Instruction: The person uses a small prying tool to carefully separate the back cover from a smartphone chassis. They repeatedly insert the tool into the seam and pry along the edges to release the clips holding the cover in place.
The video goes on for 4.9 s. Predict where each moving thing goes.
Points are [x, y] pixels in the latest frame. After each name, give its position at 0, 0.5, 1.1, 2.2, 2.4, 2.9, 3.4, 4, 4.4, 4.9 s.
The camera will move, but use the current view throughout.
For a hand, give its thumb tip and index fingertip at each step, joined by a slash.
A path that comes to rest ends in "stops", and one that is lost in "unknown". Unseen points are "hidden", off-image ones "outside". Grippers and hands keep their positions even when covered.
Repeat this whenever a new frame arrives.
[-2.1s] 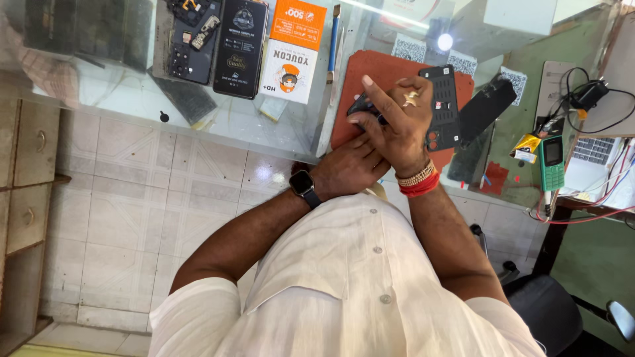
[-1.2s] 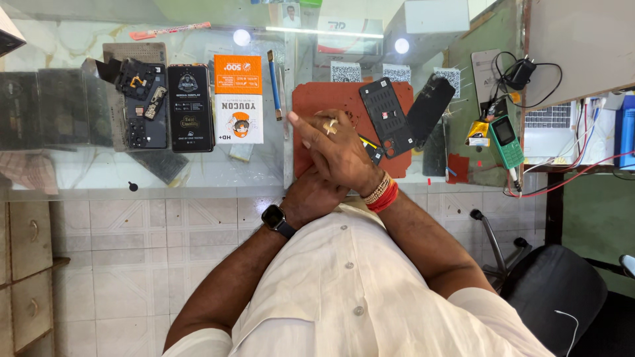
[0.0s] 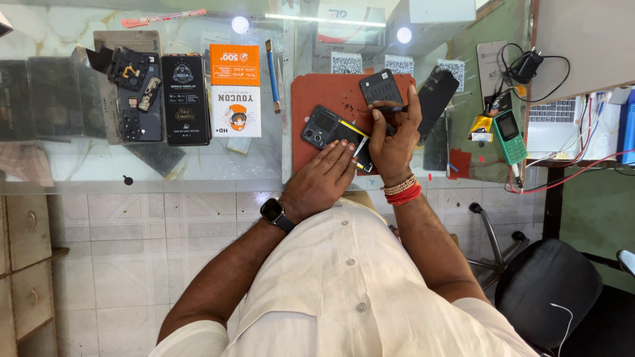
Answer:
small dark screwdriver-like prying tool: [391, 109] [390, 112] [352, 136] [351, 136] [351, 136] [348, 137] [330, 142] [327, 138] hidden hidden
left hand: [345, 176]/[352, 158] [344, 177]/[352, 159] [342, 181]/[347, 164] [342, 182]/[347, 165] [342, 182]/[346, 165] [342, 181]/[346, 166] [341, 185]/[346, 170] [342, 180]/[346, 166] [342, 180]/[347, 168] [341, 186]/[346, 175]
right hand: [377, 108]/[413, 80] [375, 111]/[413, 84] [344, 141]/[370, 111] [343, 140]/[368, 110] [343, 141]/[368, 110] [340, 140]/[362, 111] [327, 144]/[326, 123] [333, 139]/[329, 113] [316, 146]/[317, 126] [315, 152]/[311, 135]

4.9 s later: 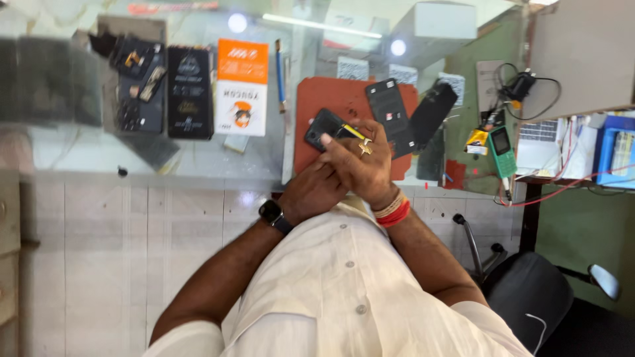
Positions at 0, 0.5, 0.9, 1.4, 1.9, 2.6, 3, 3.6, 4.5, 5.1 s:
small dark screwdriver-like prying tool: hidden hidden [396, 119] [392, 116] [385, 120] [376, 117] [374, 117] hidden hidden hidden
left hand: [343, 189]/[348, 179] [342, 187]/[349, 172] [347, 181]/[355, 165] [349, 182]/[356, 166] [349, 175]/[353, 163] [349, 176]/[351, 164] [349, 177]/[351, 166] [348, 180]/[352, 167] [347, 180]/[353, 161] [346, 178]/[354, 158]
right hand: [323, 153]/[323, 136] [327, 151]/[330, 126] [382, 119]/[419, 93] [378, 115]/[414, 88] [368, 120]/[410, 94] [360, 117]/[394, 92] [360, 117]/[391, 92] [354, 113]/[356, 94] [343, 121]/[357, 91] [354, 120]/[356, 88]

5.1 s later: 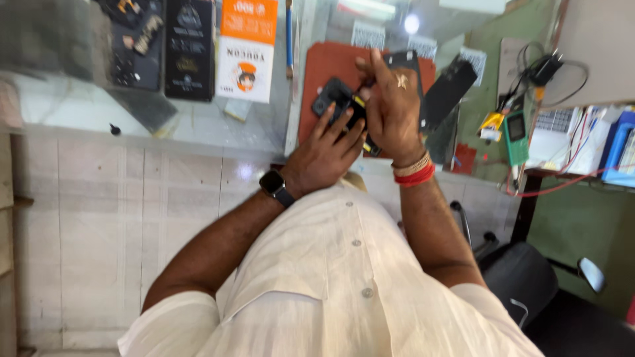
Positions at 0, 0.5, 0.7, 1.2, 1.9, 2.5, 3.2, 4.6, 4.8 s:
small dark screwdriver-like prying tool: hidden hidden [384, 88] [443, 104] [404, 75] [392, 69] [426, 151] [400, 148] [413, 133]
left hand: [352, 154]/[363, 134] [356, 158]/[375, 144] [359, 158]/[377, 147] [358, 159]/[371, 147] [361, 159]/[376, 145] [356, 160]/[370, 143] stops
right hand: [368, 91]/[374, 53] [366, 90]/[373, 61] [369, 90]/[402, 56] [425, 102]/[486, 89] [389, 70]/[432, 42] [380, 66]/[415, 35] [413, 149]/[461, 136] [395, 143]/[400, 140] [405, 128]/[410, 128]

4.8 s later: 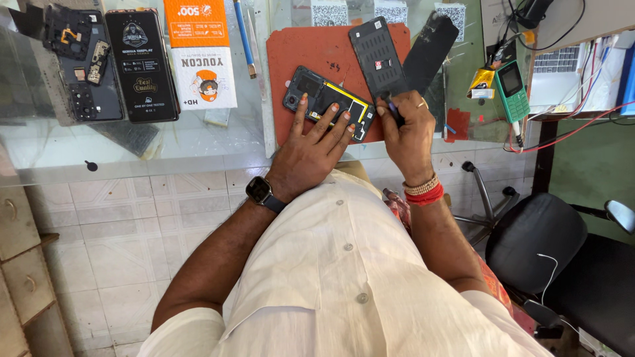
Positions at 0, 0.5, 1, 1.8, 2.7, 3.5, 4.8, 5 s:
small dark screwdriver-like prying tool: [393, 110] [384, 109] [377, 109] [414, 109] [410, 101] [394, 102] [384, 101] [390, 102]
right hand: [383, 107]/[389, 106] [374, 105]/[378, 101] [375, 109]/[377, 101] [406, 102]/[412, 93] [399, 101]/[442, 77] [389, 100]/[401, 78] [385, 98]/[397, 65] [379, 103]/[402, 72]

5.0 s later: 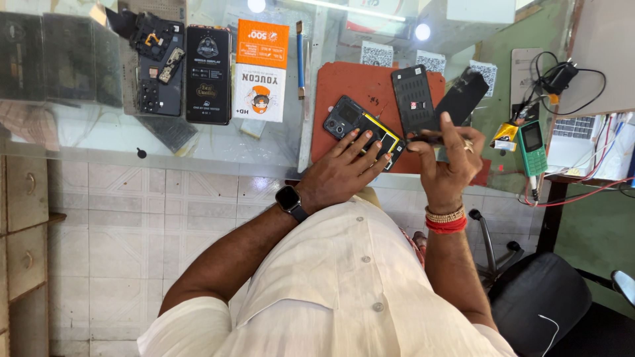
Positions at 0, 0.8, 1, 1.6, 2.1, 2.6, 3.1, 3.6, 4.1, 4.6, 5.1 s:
small dark screwdriver-like prying tool: [427, 139] [430, 122] [416, 107] [414, 104] [441, 132] [443, 165] [437, 164] [435, 166] [422, 165] [419, 162] [422, 160]
right hand: [416, 138]/[442, 115] [418, 127]/[459, 98] [403, 108]/[448, 79] [398, 102]/[442, 75] [430, 133]/[485, 118] [428, 163]/[479, 150] [424, 163]/[473, 149] [421, 165]/[469, 152] [411, 163]/[439, 149] [415, 163]/[430, 145] [417, 159]/[432, 139]

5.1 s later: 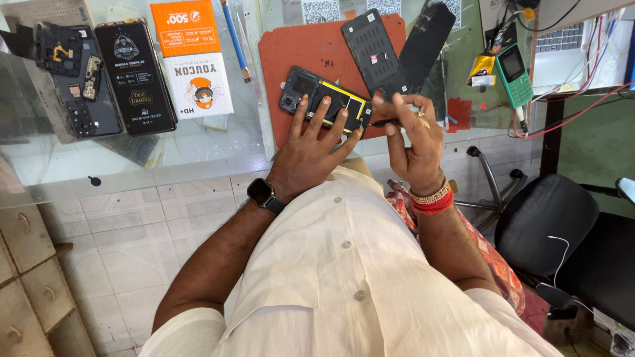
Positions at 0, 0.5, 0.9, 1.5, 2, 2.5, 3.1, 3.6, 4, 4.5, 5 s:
right hand: [382, 124]/[393, 98] [379, 128]/[396, 98] [376, 132]/[390, 109] [379, 123]/[412, 98] [383, 130]/[427, 111] [383, 128]/[429, 109] stops

